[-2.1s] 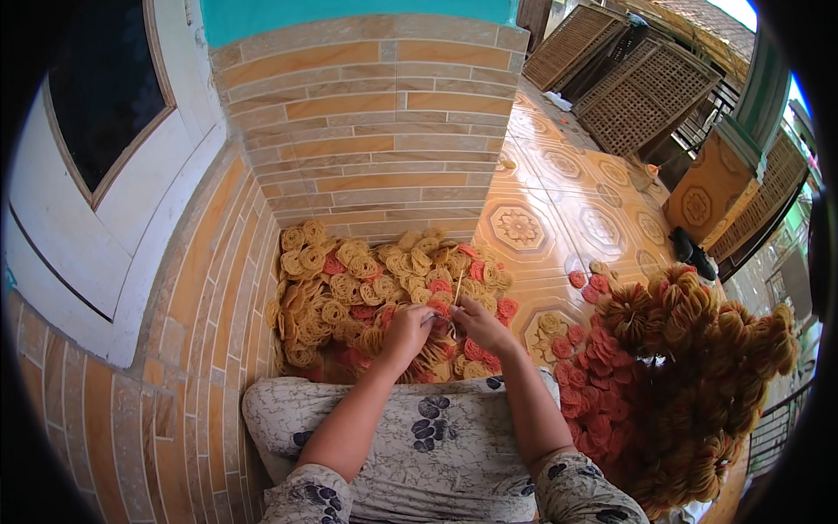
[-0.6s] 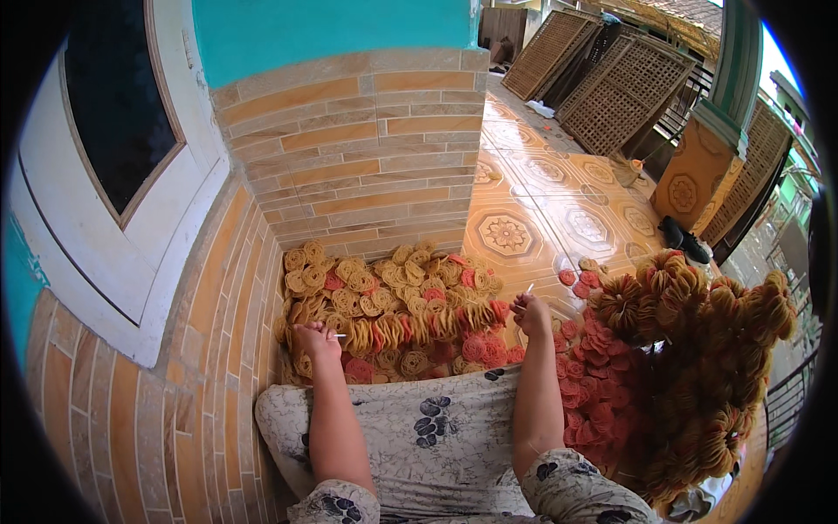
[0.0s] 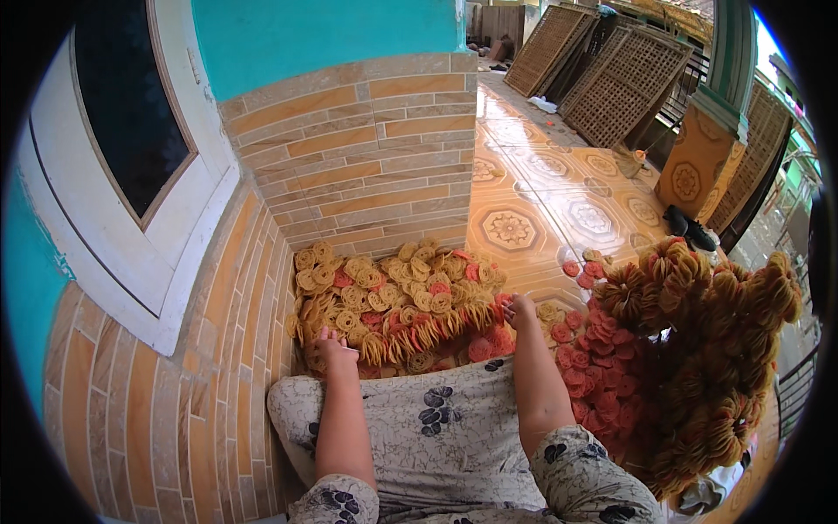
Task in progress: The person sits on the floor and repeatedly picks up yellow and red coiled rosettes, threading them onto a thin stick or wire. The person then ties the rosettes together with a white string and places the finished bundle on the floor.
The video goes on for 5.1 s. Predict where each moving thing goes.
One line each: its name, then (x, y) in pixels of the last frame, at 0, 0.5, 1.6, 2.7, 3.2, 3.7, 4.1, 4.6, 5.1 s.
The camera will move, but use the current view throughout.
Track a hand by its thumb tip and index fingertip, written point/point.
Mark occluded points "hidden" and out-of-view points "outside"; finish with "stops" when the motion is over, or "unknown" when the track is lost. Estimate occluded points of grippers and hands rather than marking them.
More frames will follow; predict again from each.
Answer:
string of yellow and red rosettes: (419, 335) (422, 340) (461, 445) (488, 429) (466, 415) (455, 416) (459, 414) (457, 424) (454, 421)
left hand: (309, 338)/(324, 329) (340, 337)/(346, 333) (443, 390)/(437, 387) (471, 410)/(455, 402) (419, 421)/(418, 431) (410, 406)/(418, 417) (405, 403)/(414, 412) (458, 416)/(453, 405) (443, 412)/(439, 406)
right hand: (514, 293)/(508, 297) (505, 300)/(504, 298) (462, 391)/(458, 386) (482, 391)/(476, 400) (515, 390)/(509, 397) (505, 379)/(493, 388) (500, 384)/(491, 390) (464, 419)/(458, 407) (462, 417)/(458, 408)

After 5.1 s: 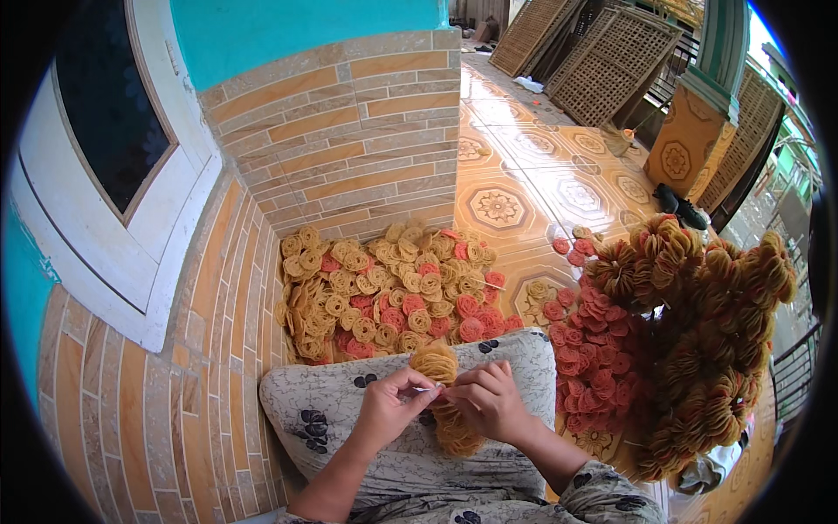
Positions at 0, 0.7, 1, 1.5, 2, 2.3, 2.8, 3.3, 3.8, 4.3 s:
string of yellow and red rosettes: (448, 403) (446, 410) (439, 401) (453, 409) (447, 405) (440, 408) (445, 397) (419, 390) (471, 381) (770, 341)
left hand: (437, 394)/(432, 389) (429, 406)/(432, 407) (398, 406)/(386, 407) (442, 397)/(437, 390) (434, 394)/(431, 389) (419, 394)/(421, 390) (407, 403)/(393, 407) (358, 367)/(408, 376) (399, 357)/(444, 372) (433, 363)/(458, 365)
right hand: (456, 398)/(452, 390) (446, 392)/(456, 390) (476, 370)/(493, 372) (446, 396)/(457, 395) (450, 396)/(451, 387) (440, 394)/(440, 387) (477, 366)/(478, 373) (486, 377)/(473, 347) (509, 382)/(527, 337) (764, 362)/(777, 343)

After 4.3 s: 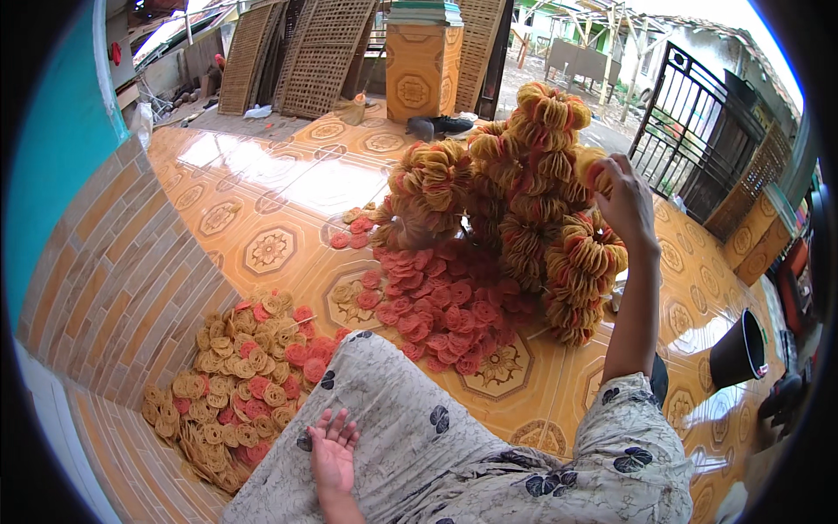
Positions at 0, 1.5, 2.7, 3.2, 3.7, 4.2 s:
white plastic strip: hidden hidden outside (216, 389) (252, 380) (256, 394)
left hand: (306, 429)/(328, 412) outside outside (240, 413)/(241, 413) (268, 405)/(274, 406) (271, 404)/(277, 405)
right hand: (601, 192)/(603, 168) (308, 328)/(306, 324) (314, 366)/(313, 358) (267, 380)/(268, 391) (264, 388)/(265, 394) (265, 395)/(267, 395)

